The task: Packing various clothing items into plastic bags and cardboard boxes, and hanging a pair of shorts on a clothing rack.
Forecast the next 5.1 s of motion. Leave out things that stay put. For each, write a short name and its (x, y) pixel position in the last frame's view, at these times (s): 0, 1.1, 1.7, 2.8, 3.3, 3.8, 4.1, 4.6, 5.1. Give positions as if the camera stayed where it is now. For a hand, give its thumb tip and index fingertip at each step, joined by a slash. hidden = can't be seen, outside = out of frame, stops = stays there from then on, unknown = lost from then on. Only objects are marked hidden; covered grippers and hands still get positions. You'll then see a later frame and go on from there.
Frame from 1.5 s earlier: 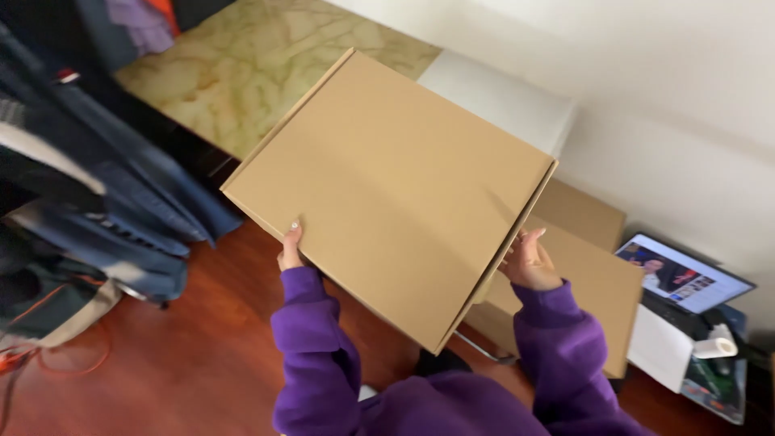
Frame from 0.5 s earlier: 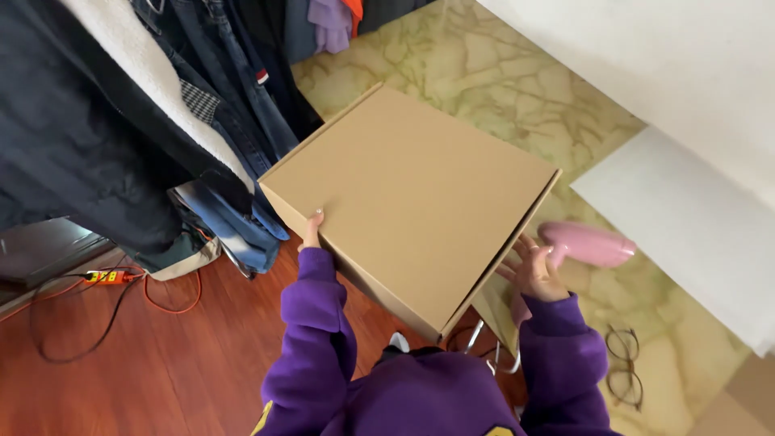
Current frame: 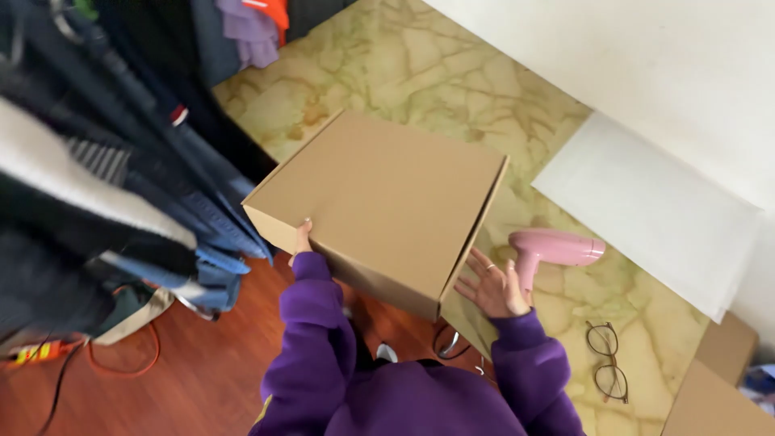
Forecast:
brown cardboard box with hinged lid: (381, 208) (434, 119) (431, 106) (449, 47) stops
gray denim shorts: hidden hidden hidden (423, 87) (423, 87) (423, 87) (423, 87) (423, 87) (429, 105)
left hand: (314, 223)/(304, 255) (384, 121)/(382, 159) (372, 111)/(371, 126) outside outside (397, 114)/(393, 113) (397, 112)/(390, 102) (399, 118)/(384, 103) (400, 118)/(378, 110)
right hand: (513, 261)/(471, 248) (457, 195)/(447, 199) (464, 187)/(456, 189) outside/(612, 2) (596, 20)/(585, 19) (532, 135)/(524, 135) (527, 151)/(521, 151) (485, 130)/(483, 131) (443, 159)/(470, 170)

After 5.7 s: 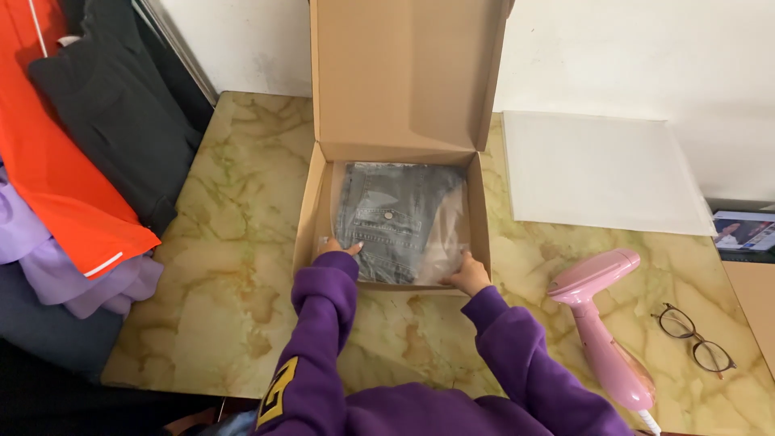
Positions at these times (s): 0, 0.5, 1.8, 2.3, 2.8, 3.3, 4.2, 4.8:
clear plastic zip bag: (397, 224) (404, 219) (393, 247) (407, 259) (412, 244) (411, 240) (403, 233) (404, 232)
gray denim shorts: (390, 218) (398, 204) (396, 220) stops
left hand: (359, 242)/(337, 243) (344, 220)/(348, 212) (335, 276)/(345, 261) (335, 286)/(335, 288) (321, 273)/(323, 283) (308, 258)/(309, 270) (404, 262)/(390, 244) (369, 269)/(359, 267)
right hand: (438, 282)/(463, 253) (473, 232)/(456, 231) (458, 285)/(455, 266) (339, 295)/(334, 287) (392, 285)/(392, 270) (528, 277)/(526, 276) (464, 269)/(473, 247) (437, 247)/(436, 234)

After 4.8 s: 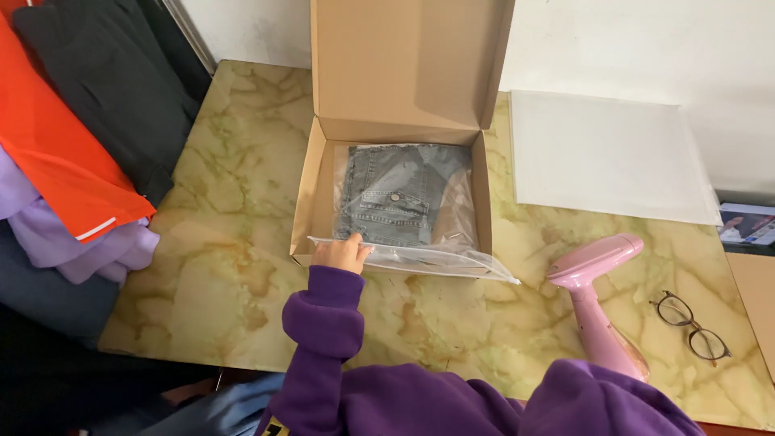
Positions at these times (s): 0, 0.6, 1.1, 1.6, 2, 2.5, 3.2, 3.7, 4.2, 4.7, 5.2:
clear plastic zip bag: (407, 212) (411, 226) (409, 226) (408, 218) (417, 215) (417, 206) (372, 132) (407, 175) (554, 216) (554, 216) hidden
gray denim shorts: (397, 196) (397, 196) (397, 196) (401, 195) (402, 191) (414, 204) (633, 207) (714, 347) outside outside outside
left hand: (369, 251)/(359, 249) (374, 210)/(375, 212) (367, 226)/(366, 227) (356, 238)/(359, 232) (313, 217)/(326, 219) (300, 159)/(275, 165) (243, 156)/(227, 165) (410, 168)/(391, 149) outside outside outside
right hand: (439, 231)/(439, 218) (408, 268)/(398, 251) (393, 260)/(388, 220) (392, 245)/(387, 219) (411, 218)/(418, 204) (476, 215)/(496, 193) (661, 282)/(681, 251) (724, 374)/(739, 376) outside outside outside

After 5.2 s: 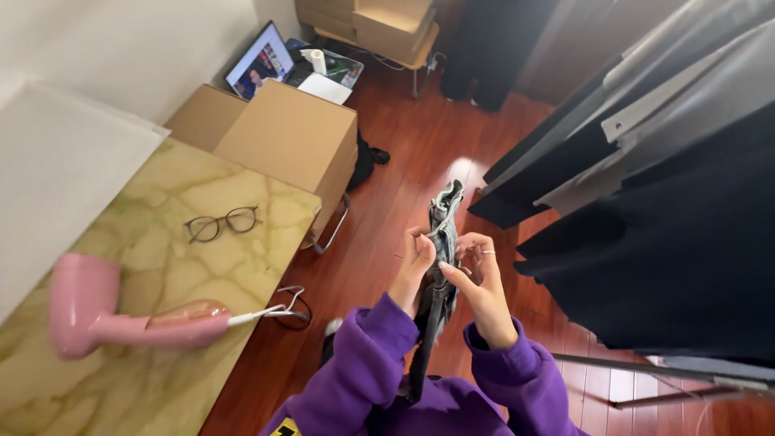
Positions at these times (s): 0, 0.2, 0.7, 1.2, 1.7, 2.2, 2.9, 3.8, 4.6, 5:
gray denim shorts: (436, 279) (443, 249) (449, 145) (482, 124) (546, 66) (591, 17) outside outside (629, 5) (619, 18)
left hand: (431, 237)/(432, 235) (439, 217)/(441, 220) (443, 127)/(449, 129) (432, 63)/(435, 70) outside outside outside outside outside outside
right hand: (441, 264)/(458, 244) (455, 237)/(461, 227) (467, 141)/(474, 150) (591, 158)/(587, 152) (677, 95)/(656, 103) (701, 10)/(688, 17) (734, 18)/outside outside (733, 25)/(717, 34) (700, 61)/(693, 66)

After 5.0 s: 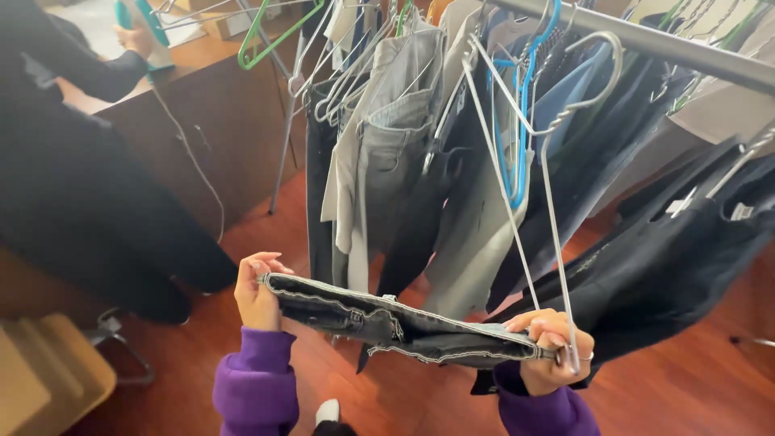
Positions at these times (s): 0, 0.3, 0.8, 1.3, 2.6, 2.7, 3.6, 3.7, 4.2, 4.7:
gray denim shorts: (394, 327) (427, 391) (415, 404) (387, 411) (391, 394) (393, 394) (371, 388) (376, 391) (374, 383) (384, 382)
white wire hanger: (527, 194) (463, 245) (402, 322) (346, 353) (386, 324) (386, 325) (376, 325) (381, 326) (385, 321) (394, 321)
left hand: (261, 258)/(277, 259) (271, 302)/(227, 283) (236, 351)/(215, 333) (209, 362)/(202, 359) (233, 334)/(233, 334) (239, 332)/(239, 333) (222, 348)/(233, 345) (232, 348)/(239, 345) (228, 345)/(224, 343) (254, 361)/(250, 359)
right hand: (557, 333)/(544, 328) (596, 358)/(596, 355) (564, 343)/(532, 340) (529, 363)/(504, 335) (519, 386)/(502, 380) (517, 391)/(499, 383) (503, 342)/(502, 351) (508, 322)/(519, 353) (497, 311)/(525, 350) (509, 288)/(534, 332)

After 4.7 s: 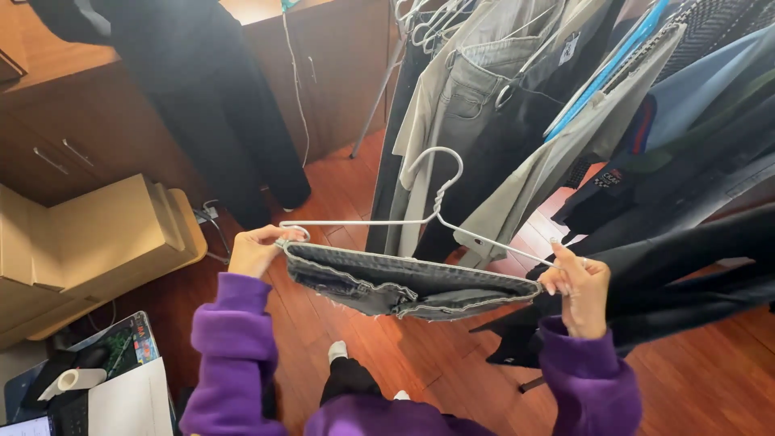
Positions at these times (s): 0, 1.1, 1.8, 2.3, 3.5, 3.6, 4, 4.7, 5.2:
gray denim shorts: (406, 286) (421, 298) (445, 283) (432, 297) (350, 333) (355, 335) (434, 303) (593, 274) (647, 275)
white wire hanger: (429, 230) (445, 228) (438, 209) (390, 224) (402, 246) (407, 249) (506, 213) (745, 141) outside
left hand: (307, 234)/(304, 232) (319, 253)/(331, 242) (397, 222)/(392, 217) (457, 246)/(455, 241) (356, 257)/(375, 273) (352, 256)/(375, 276) (463, 212)/(476, 229) (714, 165)/(737, 176) outside
right hand: (554, 244)/(567, 290) (561, 241)/(573, 276) (565, 258)/(559, 298) (503, 267)/(495, 281) (654, 300)/(657, 281) (657, 300)/(659, 282) (718, 319)/(746, 307) outside outside

